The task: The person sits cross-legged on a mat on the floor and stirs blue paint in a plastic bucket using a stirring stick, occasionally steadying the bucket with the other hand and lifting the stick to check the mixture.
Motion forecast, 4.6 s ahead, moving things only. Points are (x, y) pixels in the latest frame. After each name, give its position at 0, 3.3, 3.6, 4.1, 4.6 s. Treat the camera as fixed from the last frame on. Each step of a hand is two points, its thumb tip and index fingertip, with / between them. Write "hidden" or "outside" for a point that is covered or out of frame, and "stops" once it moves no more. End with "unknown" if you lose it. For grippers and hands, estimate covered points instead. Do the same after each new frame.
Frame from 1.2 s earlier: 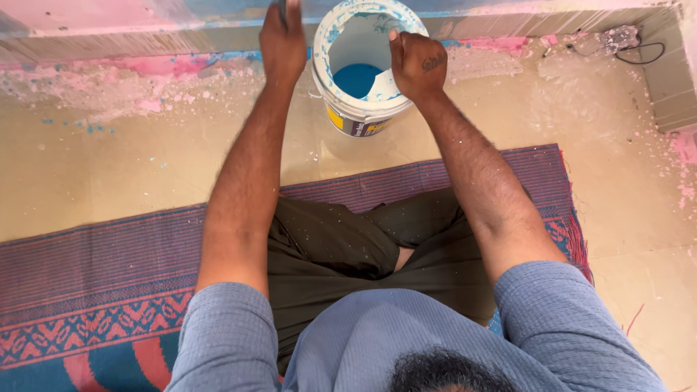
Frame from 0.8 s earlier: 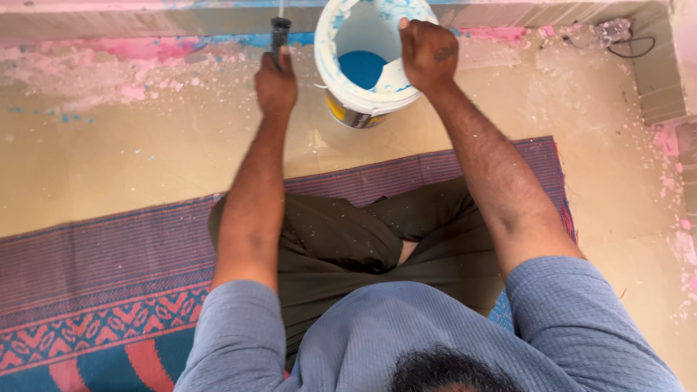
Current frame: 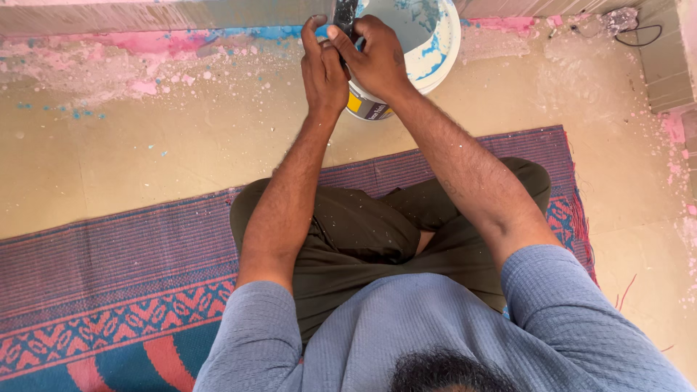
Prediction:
white plastic paint bucket: (405, 52) (391, 49) (391, 48) (401, 45) (402, 45)
paint roller with black handle: (345, 15) hidden hidden hidden (549, 35)
left hand: (327, 42)/(324, 14) (374, 48)/(355, 56) stops

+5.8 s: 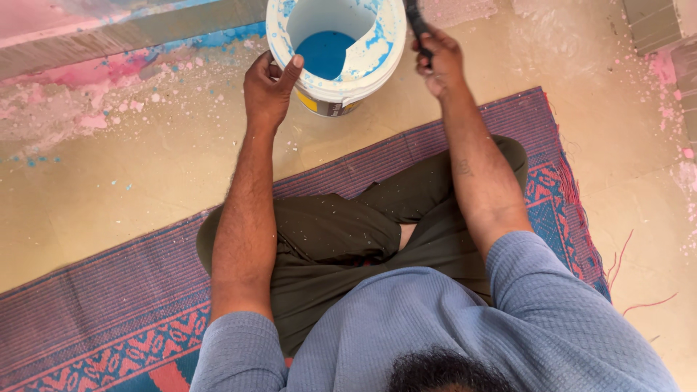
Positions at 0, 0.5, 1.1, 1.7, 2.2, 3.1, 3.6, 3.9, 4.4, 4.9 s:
white plastic paint bucket: (334, 48) (333, 50) (333, 51) (334, 51) (334, 49) (333, 50) (334, 51) (334, 54) (356, 67) (373, 83)
paint roller with black handle: (416, 20) (458, 18) (439, 21) (444, 21) hidden hidden (467, 24) (445, 68) (439, 74) (390, 64)
left hand: (304, 55)/(293, 56) (304, 53)/(294, 56) (303, 55)/(294, 55) (303, 56)/(293, 56) (303, 58)/(292, 58) (302, 58)/(293, 64) (301, 57)/(288, 59) (306, 55)/(285, 62) (329, 79)/(299, 67) (349, 98)/(314, 74)
right hand: (421, 26)/(415, 11) (456, 18)/(455, 5) (441, 19)/(436, 6) (448, 24)/(444, 11) unknown

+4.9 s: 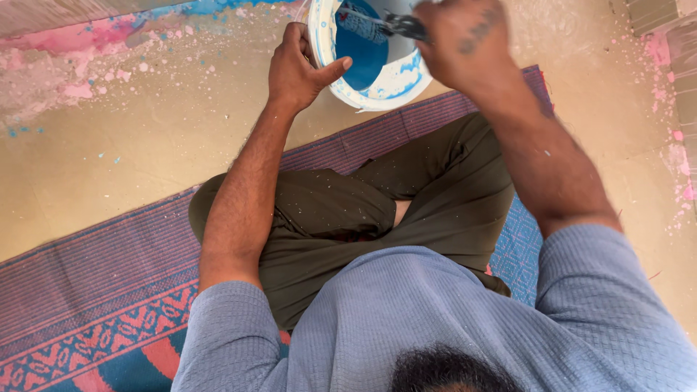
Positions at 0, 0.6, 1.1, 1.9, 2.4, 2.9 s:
paint roller with black handle: (392, 24) (365, 26) (364, 64) hidden hidden (362, 17)
right hand: (420, 41)/(425, 23) (380, 47)/(377, 34) (387, 59)/(378, 59) unknown

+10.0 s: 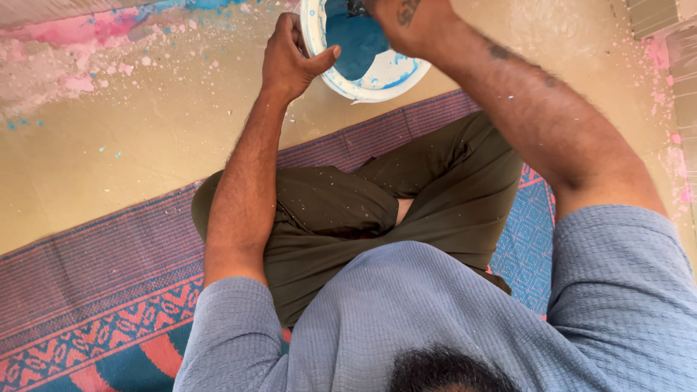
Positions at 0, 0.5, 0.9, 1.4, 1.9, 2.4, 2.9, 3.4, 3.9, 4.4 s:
white plastic paint bucket: (366, 44) (378, 54) (374, 50) (363, 49) (356, 44) (346, 42) (347, 40) (343, 36) (329, 42) (328, 45)
paint roller with black handle: (358, 8) (372, 32) (352, 39) (370, 37) (392, 34) (418, 31) (417, 30) (409, 30) (460, 12) (461, 15)
left hand: (338, 52)/(306, 31) (345, 60)/(315, 31) (341, 56)/(310, 26) (327, 47)/(305, 19) (321, 41)/(302, 20) (312, 32)/(294, 17) (317, 32)/(295, 14) (310, 27)/(288, 17) (295, 21)/(283, 16) (296, 23)/(283, 24)
right hand: (386, 26)/(382, 14) (388, 36)/(391, 26) (364, 32)/(370, 30) unknown

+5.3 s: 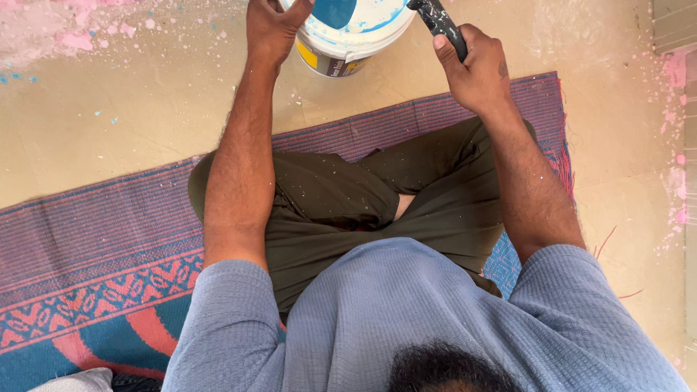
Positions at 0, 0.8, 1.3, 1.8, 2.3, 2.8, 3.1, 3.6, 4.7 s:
right hand: (438, 33)/(455, 54) (439, 36)/(456, 59) (431, 43)/(445, 68) (431, 44)/(443, 68) (431, 45)/(444, 71) (431, 42)/(446, 65) (436, 40)/(449, 62) (430, 47)/(442, 69) (433, 48)/(454, 72)

